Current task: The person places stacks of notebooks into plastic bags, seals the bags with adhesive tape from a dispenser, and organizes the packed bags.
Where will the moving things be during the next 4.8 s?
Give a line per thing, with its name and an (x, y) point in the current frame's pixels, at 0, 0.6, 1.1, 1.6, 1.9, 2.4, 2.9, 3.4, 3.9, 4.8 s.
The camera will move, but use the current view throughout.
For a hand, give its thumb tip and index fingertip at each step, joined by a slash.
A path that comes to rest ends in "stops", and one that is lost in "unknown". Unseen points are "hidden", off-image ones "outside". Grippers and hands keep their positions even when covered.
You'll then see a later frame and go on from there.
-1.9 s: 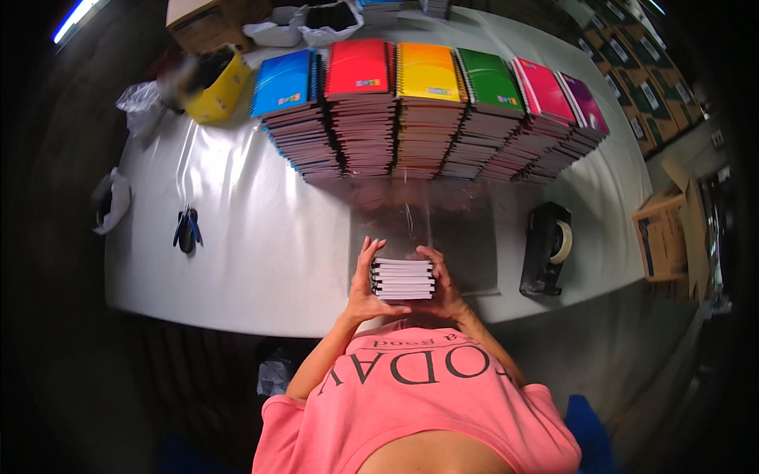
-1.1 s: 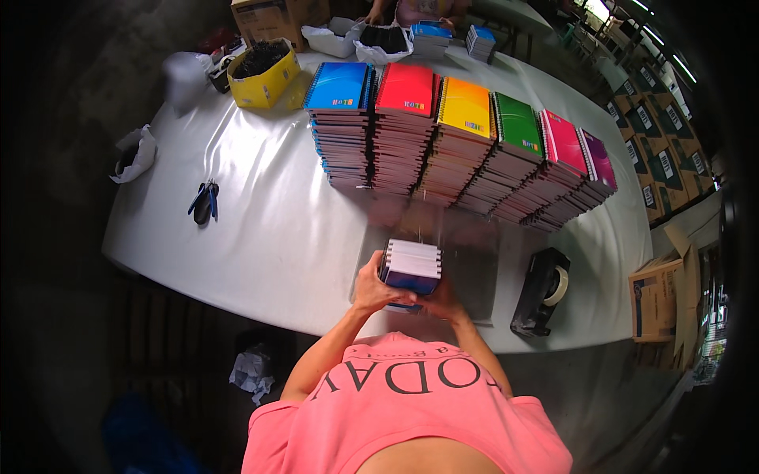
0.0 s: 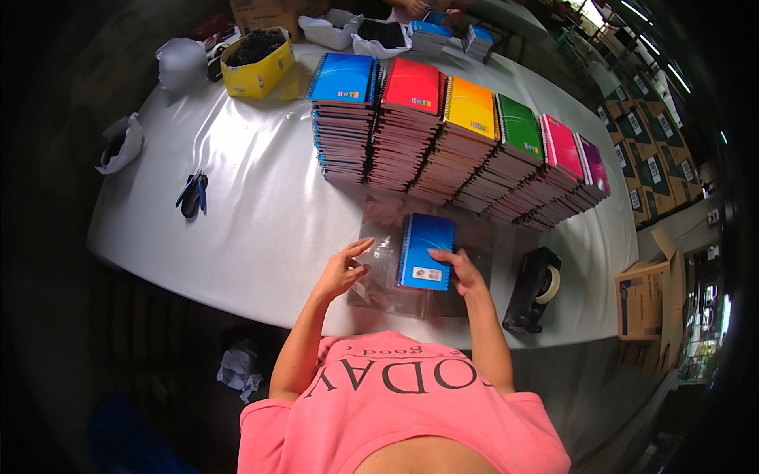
small stack of spiral notebooks: (426, 251) (420, 253) (416, 245) (418, 256) (418, 256) (417, 252) (418, 254) (417, 258) (416, 263) (421, 260)
clear plastic wrapping bag: (385, 263) (423, 253) (421, 260) (436, 267) (435, 265) (416, 262) (418, 264) (412, 266) stops
left hand: (368, 270)/(373, 238) (398, 282)/(413, 229) (409, 280)/(410, 217) (407, 274)/(418, 240) (407, 272)/(421, 239) (421, 276)/(443, 249) (415, 272)/(433, 252) (416, 274)/(425, 251) (418, 281)/(419, 239) (425, 288)/(419, 236)
right hand: (433, 252)/(430, 255) (413, 256)/(416, 250) (413, 255)/(444, 238) (456, 280)/(480, 276) (462, 275)/(477, 276) (423, 271)/(426, 258) (447, 234)/(442, 219) (429, 260)/(411, 232) (432, 258)/(426, 253) (379, 244)/(353, 241)

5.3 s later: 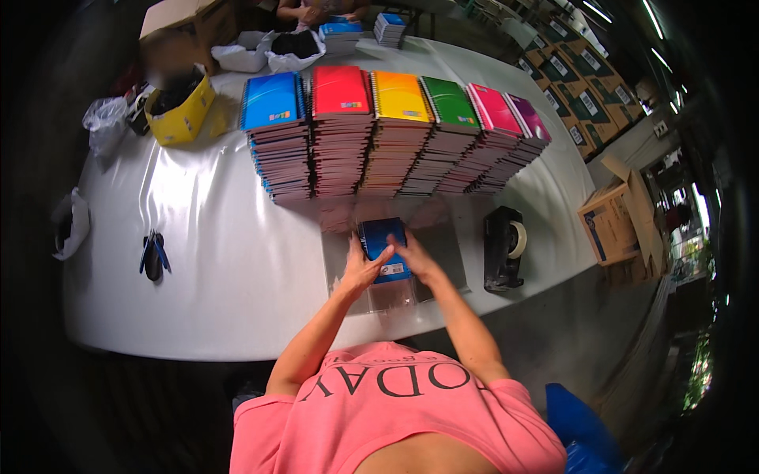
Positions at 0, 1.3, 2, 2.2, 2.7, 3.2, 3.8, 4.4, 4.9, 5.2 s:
small stack of spiral notebooks: (385, 249) (372, 261) stops
clear plastic wrapping bag: (387, 257) (373, 269) (381, 273) (378, 270) (380, 271) (381, 272) (382, 272) (380, 271) (376, 265) (378, 264)
left hand: (392, 250)/(357, 227) (379, 293)/(337, 235) (362, 314)/(352, 261) (358, 305)/(367, 262) (348, 304)/(384, 264) (354, 304)/(386, 257) (353, 306)/(388, 260) (351, 306)/(397, 275) (385, 291)/(377, 265) (385, 286)/(383, 259)
right hand: (390, 237)/(397, 225) (374, 299)/(399, 235) (384, 321)/(415, 247) (388, 305)/(401, 251) (397, 289)/(393, 252) (465, 260)/(482, 235) (510, 298)/(511, 299) (385, 262)/(391, 197) (392, 274)/(391, 266) (393, 290)/(390, 269)

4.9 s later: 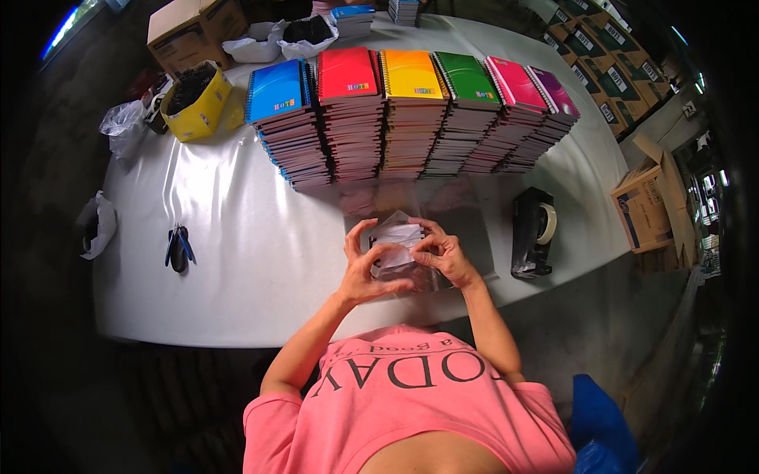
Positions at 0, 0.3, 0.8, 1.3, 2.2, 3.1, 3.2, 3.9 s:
left hand: (407, 278)/(399, 251) (407, 272)/(405, 244) (402, 256)/(391, 236) (393, 237)/(392, 228) (405, 278)/(375, 211) (387, 244)/(385, 232) (387, 244)/(385, 232) (396, 265)/(401, 237)
right hand: (414, 261)/(413, 252) (415, 277)/(412, 255) (412, 256)/(416, 237) (408, 242)/(406, 229) (423, 272)/(430, 250) (408, 241)/(404, 224) (408, 241)/(405, 225) (413, 245)/(406, 239)

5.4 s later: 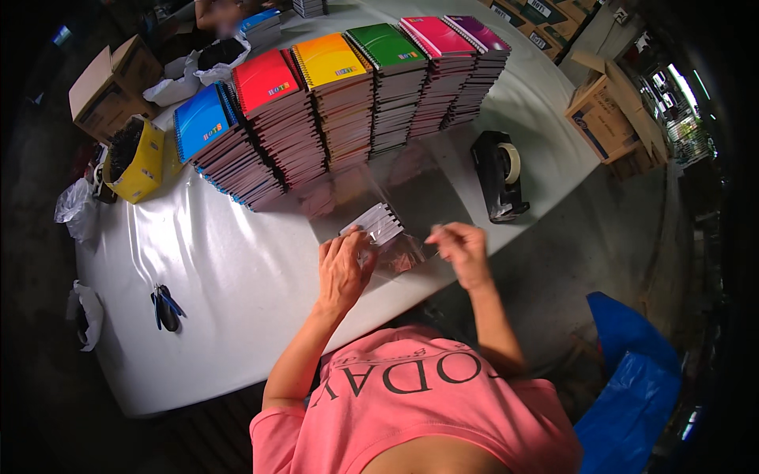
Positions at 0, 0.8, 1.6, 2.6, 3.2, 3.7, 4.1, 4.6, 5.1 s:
left hand: (372, 251)/(365, 234) (390, 246)/(375, 209) (354, 264)/(310, 238) (348, 287)/(354, 250) (353, 287)/(376, 238) (354, 280)/(385, 232) (353, 289)/(385, 234) (353, 288)/(392, 236) (368, 276)/(386, 228)
right hand: (439, 227)/(433, 238) (379, 250)/(392, 260) (396, 254)/(396, 221) (402, 274)/(372, 249) (362, 205)/(353, 201) (521, 194)/(524, 197) (523, 213)/(520, 212) (407, 192)/(393, 163) (408, 242)/(381, 206)

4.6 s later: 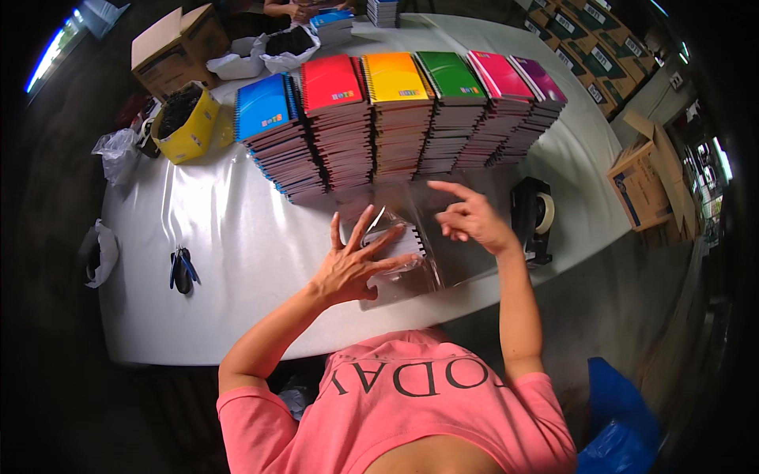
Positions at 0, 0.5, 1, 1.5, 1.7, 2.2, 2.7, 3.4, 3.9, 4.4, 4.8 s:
left hand: (368, 298)/(417, 259) (384, 291)/(414, 250) (404, 257)/(399, 245) (384, 248)/(376, 232) (380, 236)/(368, 220) (380, 236)/(379, 228) (392, 257)/(351, 194) (391, 242)/(382, 228) (391, 269)/(381, 208) (389, 255)/(384, 235) (386, 243)/(383, 230)
right hand: (441, 221)/(433, 191) (430, 268)/(414, 229) (409, 261)/(416, 220) (390, 256)/(398, 204) (390, 246)/(388, 217) (396, 235)/(393, 229) (396, 236)/(396, 229) (399, 237)/(400, 231) (406, 251)/(400, 243) (396, 258)/(406, 223) (398, 248)/(400, 227)

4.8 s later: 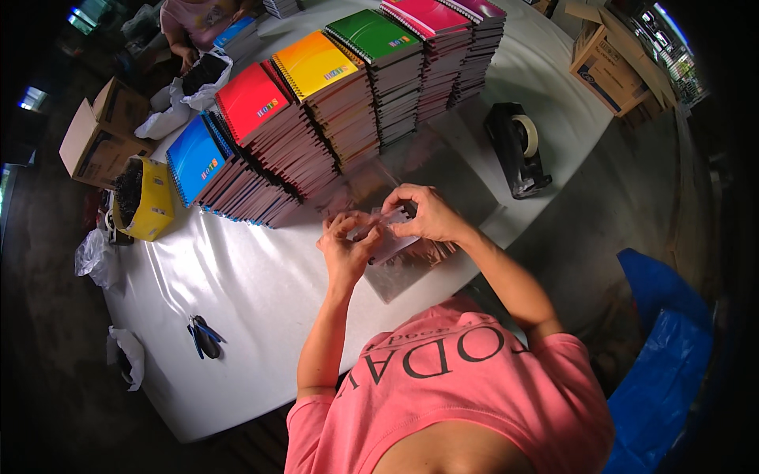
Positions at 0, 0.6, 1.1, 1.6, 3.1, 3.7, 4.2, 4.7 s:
small stack of spiral notebooks: (387, 235) (388, 237) (383, 238) (391, 234) (396, 233) (453, 214) (546, 123) hidden
clear plastic wrapping bag: (388, 236) (389, 239) (384, 240) (394, 236) (397, 238) (456, 214) (546, 123) hidden
left hand: (380, 230)/(372, 218) (381, 230)/(372, 217) (386, 256)/(375, 215) (380, 260)/(392, 245) (390, 262)/(384, 233) (469, 286)/(507, 283) (384, 276)/(355, 257) (188, 183)/(179, 203)
right hand: (394, 231)/(387, 209) (391, 231)/(391, 222) (405, 241)/(404, 239) (532, 165)/(533, 174) (395, 245)/(400, 264) (493, 219)/(476, 193) (558, 127)/(550, 114) (505, 87)/(503, 62)

